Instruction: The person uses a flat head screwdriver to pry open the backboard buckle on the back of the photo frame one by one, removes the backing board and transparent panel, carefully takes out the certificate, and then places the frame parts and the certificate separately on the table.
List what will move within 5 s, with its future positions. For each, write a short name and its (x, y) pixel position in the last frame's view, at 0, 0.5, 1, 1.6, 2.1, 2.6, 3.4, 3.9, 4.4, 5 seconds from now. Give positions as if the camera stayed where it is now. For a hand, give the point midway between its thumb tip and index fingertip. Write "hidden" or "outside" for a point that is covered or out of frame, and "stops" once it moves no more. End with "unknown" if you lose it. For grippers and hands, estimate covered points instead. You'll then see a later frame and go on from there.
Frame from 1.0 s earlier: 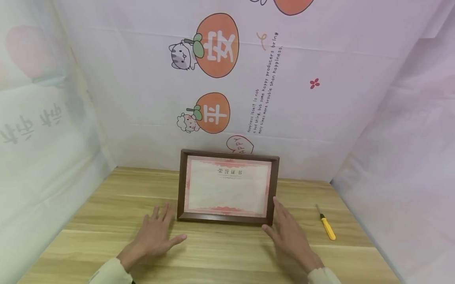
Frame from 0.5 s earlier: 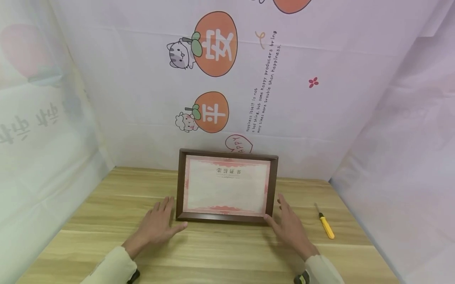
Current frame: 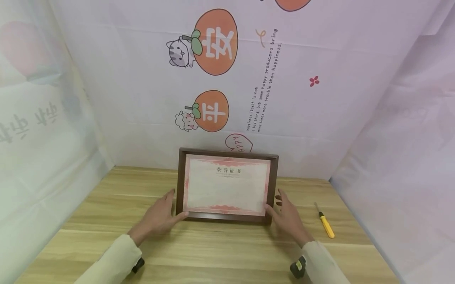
brown wooden photo frame: (227, 185) (227, 185) (226, 185) (227, 185) (228, 185) (229, 184) (229, 188) (228, 197) (226, 207) (226, 209)
left hand: (185, 201) (185, 191) (187, 184) (188, 184) (187, 183) (188, 181) (186, 189) (187, 196) (187, 200) (180, 203)
right hand: (277, 197) (274, 192) (272, 188) (273, 188) (274, 188) (275, 189) (275, 197) (273, 203) stops

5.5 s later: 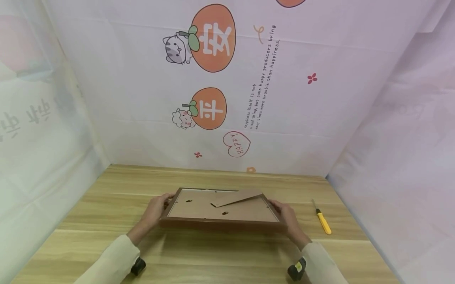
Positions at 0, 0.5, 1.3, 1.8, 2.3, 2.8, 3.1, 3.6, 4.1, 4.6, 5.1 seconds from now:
brown wooden photo frame: (223, 207) (220, 215) (219, 218) (217, 218) stops
right hand: (274, 206) (273, 211) (268, 212) (266, 215) (266, 216) (266, 216) (267, 217) (269, 217) (293, 214) (318, 211) (328, 217)

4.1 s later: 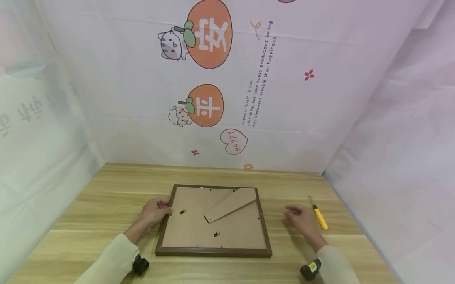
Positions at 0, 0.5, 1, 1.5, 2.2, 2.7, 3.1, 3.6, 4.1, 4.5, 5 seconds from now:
yellow-handled flat head screwdriver: (318, 213) (318, 213) (318, 212) (317, 212) (291, 194) (255, 191) (237, 196) (218, 206) (205, 214) (196, 214) (189, 212)
right hand: (291, 210) (315, 207) (324, 214) (323, 215) (300, 196) (268, 194) (253, 199) (235, 208) (218, 216) (210, 215) (204, 214)

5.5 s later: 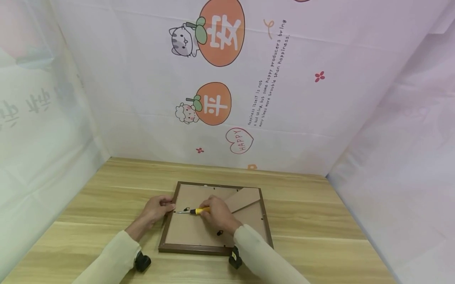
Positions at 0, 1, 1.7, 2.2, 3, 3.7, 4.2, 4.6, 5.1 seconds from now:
yellow-handled flat head screwdriver: (196, 211) (194, 210) (196, 208) (194, 206) (191, 202) (182, 199) (175, 197) (182, 195) (191, 198)
right hand: (205, 212) (202, 211) (204, 207) (202, 205) (193, 201) (182, 201) (175, 202) (181, 199) (193, 196)

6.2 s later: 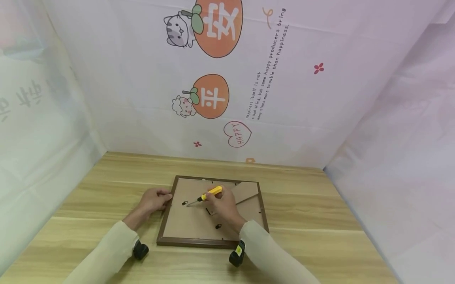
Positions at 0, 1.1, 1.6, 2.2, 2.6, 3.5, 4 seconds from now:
yellow-handled flat head screwdriver: (205, 196) (226, 200) stops
left hand: (175, 195) (195, 178) (196, 179) (193, 181) (188, 185) (182, 197) (182, 203)
right hand: (212, 192) (232, 197) (235, 198) stops

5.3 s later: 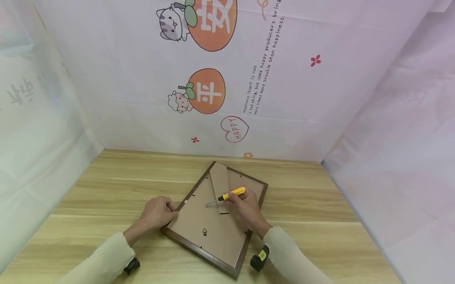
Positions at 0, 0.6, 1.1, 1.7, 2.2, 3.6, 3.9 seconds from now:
yellow-handled flat head screwdriver: (227, 196) (227, 196) (228, 197) (228, 197) (227, 196) (214, 201) (215, 203)
left hand: (180, 215) (189, 202) (199, 189) (199, 188) (195, 194) (195, 203) (195, 203)
right hand: (234, 193) (234, 193) (236, 194) (236, 194) (235, 193) (221, 198) (221, 201)

